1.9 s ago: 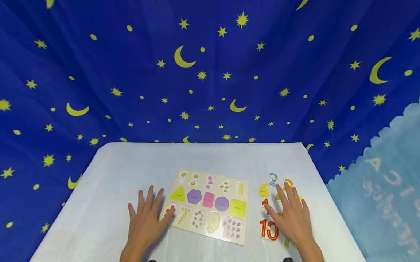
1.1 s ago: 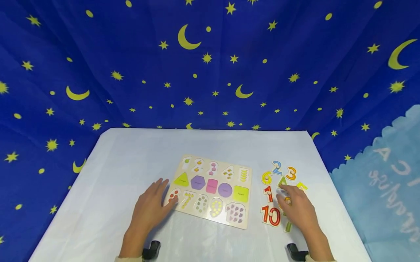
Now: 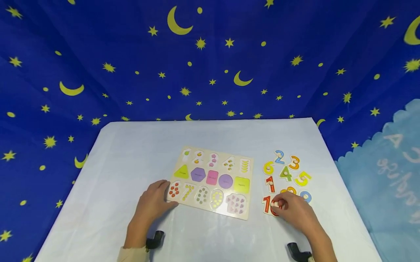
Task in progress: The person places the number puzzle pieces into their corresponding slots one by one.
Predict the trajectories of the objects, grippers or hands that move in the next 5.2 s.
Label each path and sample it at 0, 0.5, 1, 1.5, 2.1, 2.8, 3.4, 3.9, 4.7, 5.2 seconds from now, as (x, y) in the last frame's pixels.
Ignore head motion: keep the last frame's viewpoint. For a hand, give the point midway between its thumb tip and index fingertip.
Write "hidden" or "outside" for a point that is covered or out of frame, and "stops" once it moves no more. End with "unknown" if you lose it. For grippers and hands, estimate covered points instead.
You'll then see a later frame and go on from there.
red number 10 puzzle piece: (272, 206) (272, 205) (271, 206) (271, 205) (266, 202) (257, 201) (248, 202) (242, 202) (236, 204) (236, 204)
right hand: (271, 206) (270, 206) (270, 206) (270, 205) (265, 203) (256, 202) (246, 202) (240, 203) (234, 205) (235, 205)

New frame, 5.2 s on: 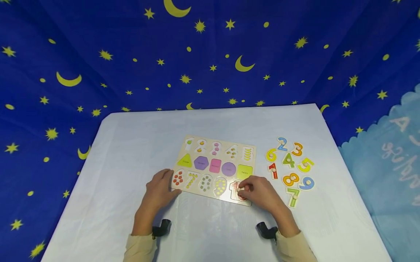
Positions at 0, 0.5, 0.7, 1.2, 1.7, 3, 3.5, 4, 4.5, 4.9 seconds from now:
orange number 8 puzzle piece: (291, 179) (291, 179) (291, 179) (291, 179) (291, 180) (286, 177) (275, 177) (267, 178) (260, 179) (256, 179)
right hand: (238, 192) (255, 188) (262, 186) (279, 180) (292, 178) (285, 175) (275, 176) (267, 177) (259, 179) (255, 180)

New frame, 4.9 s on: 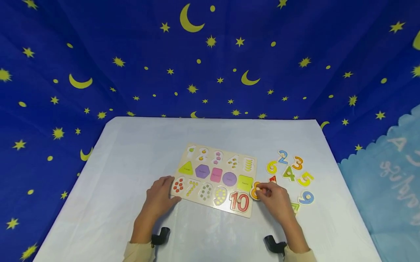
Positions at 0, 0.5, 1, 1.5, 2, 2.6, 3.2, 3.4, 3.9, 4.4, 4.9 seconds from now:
orange number 8 puzzle piece: (257, 191) (252, 189) (240, 188) (231, 188) (221, 188) (208, 190) (206, 192) stops
right hand: (256, 191) (251, 188) (240, 187) (230, 187) (220, 186) (209, 189) (203, 191) (203, 192) (208, 191) (224, 188) (242, 192)

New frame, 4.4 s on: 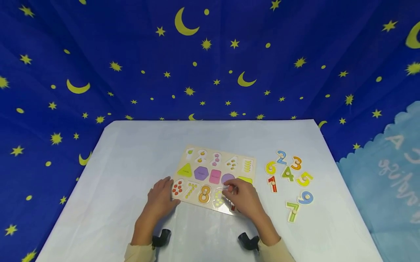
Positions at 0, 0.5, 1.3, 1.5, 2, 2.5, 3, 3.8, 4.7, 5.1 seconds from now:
green number 7 puzzle piece: (293, 212) (293, 212) (293, 212) (293, 212) (293, 212) (293, 212) (292, 212) (280, 201) (256, 197) (248, 196)
right hand: (223, 189) (241, 194) (265, 200) (267, 200) (285, 205) (293, 212) (294, 212) (280, 201) (256, 198) (249, 196)

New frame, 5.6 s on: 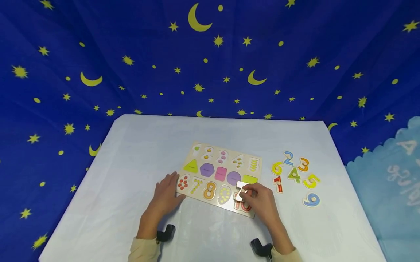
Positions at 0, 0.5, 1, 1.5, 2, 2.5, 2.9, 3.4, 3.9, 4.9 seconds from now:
green number 7 puzzle piece: (241, 191) (228, 191) (215, 190) (205, 188) (197, 186) stops
right hand: (241, 193) (228, 191) (215, 189) (204, 187) (197, 185) (194, 186) (199, 185) (224, 184) (269, 180) (276, 182)

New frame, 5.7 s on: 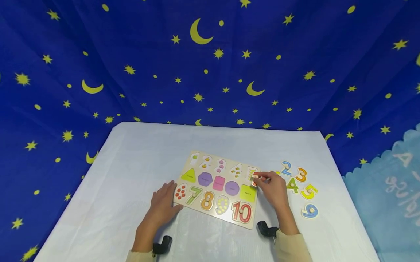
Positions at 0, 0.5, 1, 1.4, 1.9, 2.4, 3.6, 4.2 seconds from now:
red number 1 puzzle piece: (254, 180) (241, 174) (233, 170) (226, 167) (217, 167) (206, 163) (195, 159) (195, 158)
right hand: (254, 177) (240, 172) (232, 167) (225, 164) (215, 163) (204, 162) (193, 158) (197, 155)

